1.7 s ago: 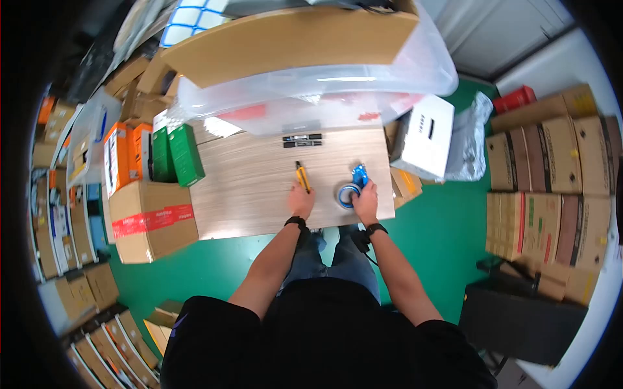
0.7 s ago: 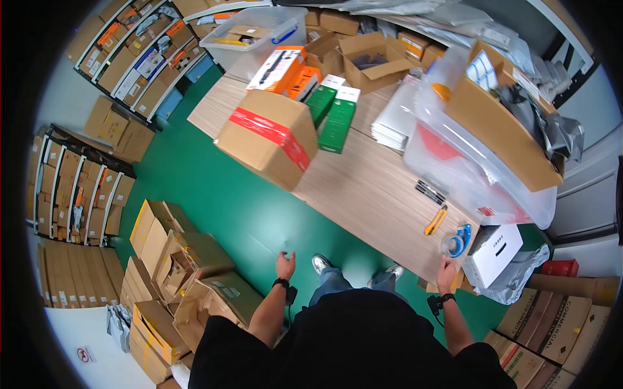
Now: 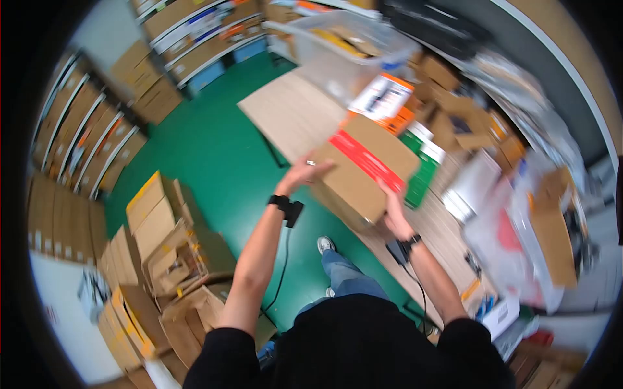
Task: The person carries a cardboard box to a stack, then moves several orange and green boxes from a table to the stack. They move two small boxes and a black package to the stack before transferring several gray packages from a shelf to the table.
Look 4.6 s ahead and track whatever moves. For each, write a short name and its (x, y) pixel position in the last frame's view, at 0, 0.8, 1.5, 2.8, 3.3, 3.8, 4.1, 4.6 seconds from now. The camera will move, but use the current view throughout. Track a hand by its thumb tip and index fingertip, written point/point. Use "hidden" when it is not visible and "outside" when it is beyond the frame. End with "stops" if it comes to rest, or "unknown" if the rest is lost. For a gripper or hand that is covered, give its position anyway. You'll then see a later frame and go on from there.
cardboard box with red tape: (362, 172) (195, 182) (158, 143) (103, 186) (93, 216) (97, 245) (96, 249) (95, 244)
left hand: (329, 158)/(317, 150) (176, 201)/(168, 205) (145, 145)/(147, 153) (101, 183)/(104, 187) (94, 216)/(95, 223) (105, 246)/(105, 253) (104, 246)/(105, 253) (109, 191)/(112, 193)
right hand: (385, 180)/(388, 174) (187, 165)/(192, 160) (153, 127)/(157, 124) (102, 177)/(101, 180) (91, 209)/(91, 210) (93, 239)/(94, 239) stops

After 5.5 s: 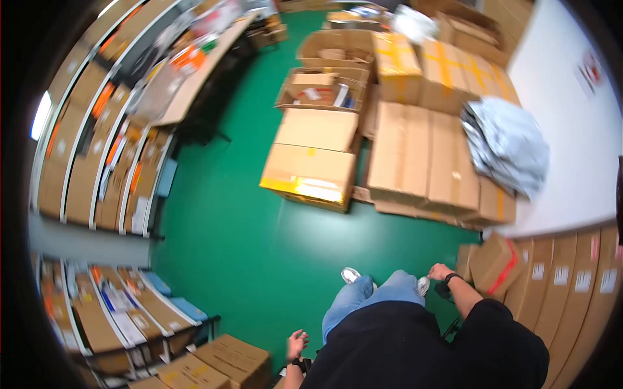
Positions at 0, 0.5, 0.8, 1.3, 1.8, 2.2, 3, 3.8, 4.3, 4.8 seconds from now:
orange and white tripod box: hidden (187, 62) (187, 62) (187, 62) (187, 62) (187, 62) (188, 63) (193, 57) (198, 62) (221, 72)
orange and white tripod box: hidden (190, 68) (190, 68) (190, 68) (190, 68) (190, 68) (200, 64) (200, 54) (200, 71) (211, 87)
left hand: (305, 333)/(302, 330) (251, 289)/(250, 289) (216, 263)/(217, 265) (188, 210)/(191, 213) (183, 106)/(183, 109) (187, 73)/(188, 80) (184, 63)/(189, 63) (195, 55)/(198, 58) (204, 57)/(205, 63) (228, 64)/(228, 72)
right hand: (428, 276)/(431, 272) (312, 206)/(315, 205) (282, 164)/(287, 163) (244, 138)/(247, 138) (245, 101)/(250, 102) (222, 49)/(225, 52) (195, 55)/(198, 59) (196, 46)/(197, 51) (201, 58)/(199, 64) (206, 72)/(206, 80)

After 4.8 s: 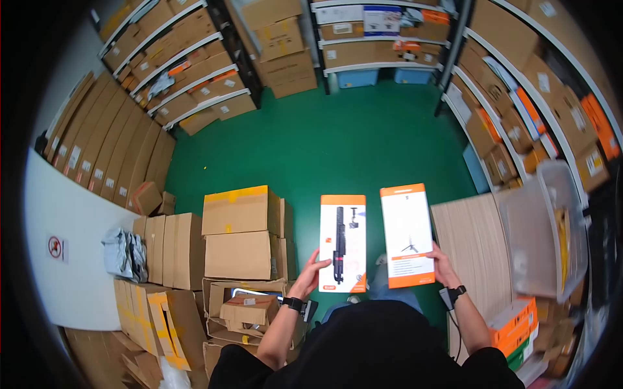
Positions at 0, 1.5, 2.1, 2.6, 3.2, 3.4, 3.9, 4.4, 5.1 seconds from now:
orange and white tripod box: (343, 243) (222, 135) (197, 176) (193, 215) (195, 240) (197, 229) (196, 222) (209, 210) (207, 204)
orange and white tripod box: (407, 235) (227, 112) (183, 151) (163, 203) (163, 238) (166, 233) (166, 230) (165, 222) (164, 253)
left hand: (330, 261)/(330, 248) (209, 117)/(207, 127) (177, 151)/(177, 158) (165, 193)/(168, 203) (161, 223)/(168, 230) (162, 215)/(170, 223) (161, 208)/(165, 219) (172, 197)/(175, 208) (165, 193)/(173, 196)
right hand: (427, 254)/(422, 239) (225, 100)/(227, 105) (178, 136)/(178, 144) (154, 188)/(155, 197) (148, 227)/(152, 236) (150, 221)/(155, 230) (152, 219)/(154, 225) (154, 208)/(153, 215) (150, 238)/(152, 243)

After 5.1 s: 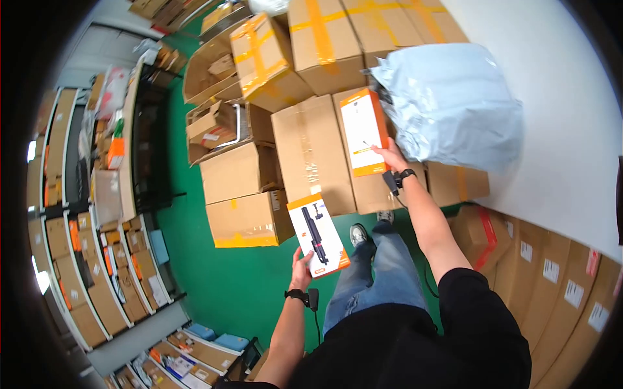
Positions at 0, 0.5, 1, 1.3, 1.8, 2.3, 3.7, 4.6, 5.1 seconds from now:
orange and white tripod box: (318, 234) (329, 173) (283, 151) stops
orange and white tripod box: (365, 131) (363, 145) (353, 123) stops
orange and white tripod box: hidden hidden hidden hidden (121, 181) (121, 181) (117, 168) (124, 179) (136, 198)
orange and white tripod box: hidden hidden hidden hidden (122, 165) (122, 165) (122, 165) (125, 164) (136, 172)
left hand: (312, 252)/(303, 245) (318, 191)/(312, 184) (304, 236)/(303, 224) (240, 303)/(240, 299) (226, 335)/(228, 333) (192, 315)/(194, 314) (116, 161)/(116, 171) (121, 175)/(121, 182) (133, 185)/(134, 195)
right hand: (371, 147)/(378, 137) (385, 159)/(387, 149) (378, 232)/(381, 227) (328, 270)/(333, 265) (253, 272)/(257, 271) (184, 242)/(187, 239) (139, 145)/(141, 144) (120, 165)/(118, 159) (126, 164)/(126, 164)

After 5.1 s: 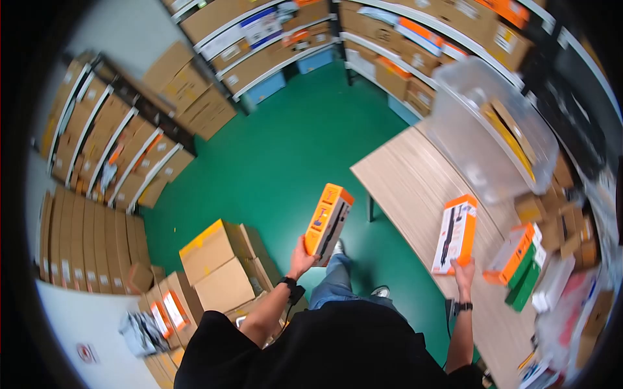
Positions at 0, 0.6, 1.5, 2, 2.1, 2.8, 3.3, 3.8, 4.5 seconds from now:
orange and white tripod box: (329, 224) (218, 251) (195, 241) (184, 257) (182, 260) (192, 297) (191, 314) (187, 329) (192, 318)
orange and white tripod box: (455, 234) (282, 192) (200, 185) (174, 202) (170, 209) (157, 266) (164, 300) (179, 327) (179, 315)
left hand: (319, 257)/(307, 237) (222, 262)/(215, 265) (188, 229)/(192, 229) (172, 245)/(177, 246) (170, 248)/(174, 250) (173, 287)/(177, 290) (171, 305)/(178, 307) (167, 318)/(172, 319) (176, 208)/(181, 207)
right hand: (452, 261)/(463, 256) (277, 202)/(280, 191) (190, 167)/(192, 168) (162, 189)/(165, 189) (158, 197)/(160, 197) (139, 253)/(142, 256) (142, 291)/(146, 294) (155, 316)/(158, 317) (154, 240)/(154, 240)

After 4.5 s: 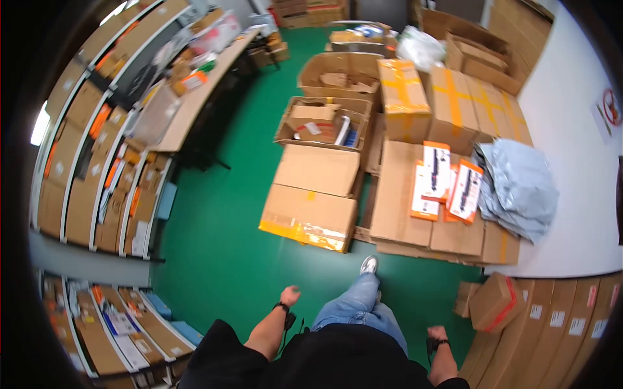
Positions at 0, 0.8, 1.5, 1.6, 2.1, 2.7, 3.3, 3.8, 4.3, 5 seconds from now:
orange and white tripod box: (192, 82) (192, 82) (192, 82) (192, 82) (192, 82) (198, 79) (198, 88) (200, 87) (203, 78) (210, 75)
green box with white end: hidden hidden hidden hidden (199, 78) (199, 78) (199, 78) (200, 78) (206, 75) (215, 71)
left hand: (300, 293)/(297, 289) (212, 316)/(210, 314) (178, 220)/(179, 222) (177, 203)/(177, 205) (184, 115)/(183, 119) (202, 68)/(193, 76) (200, 80)/(197, 86) (202, 77)/(202, 82) (206, 68)/(208, 71) (210, 66)/(213, 70)
right hand: (426, 330)/(429, 332) (275, 242)/(279, 241) (234, 161)/(237, 161) (222, 150)/(225, 150) (247, 122)/(251, 124) (265, 77)/(266, 78) (238, 60)/(240, 61) (203, 76)/(205, 70) (215, 66)/(212, 65) (214, 61)/(213, 61)

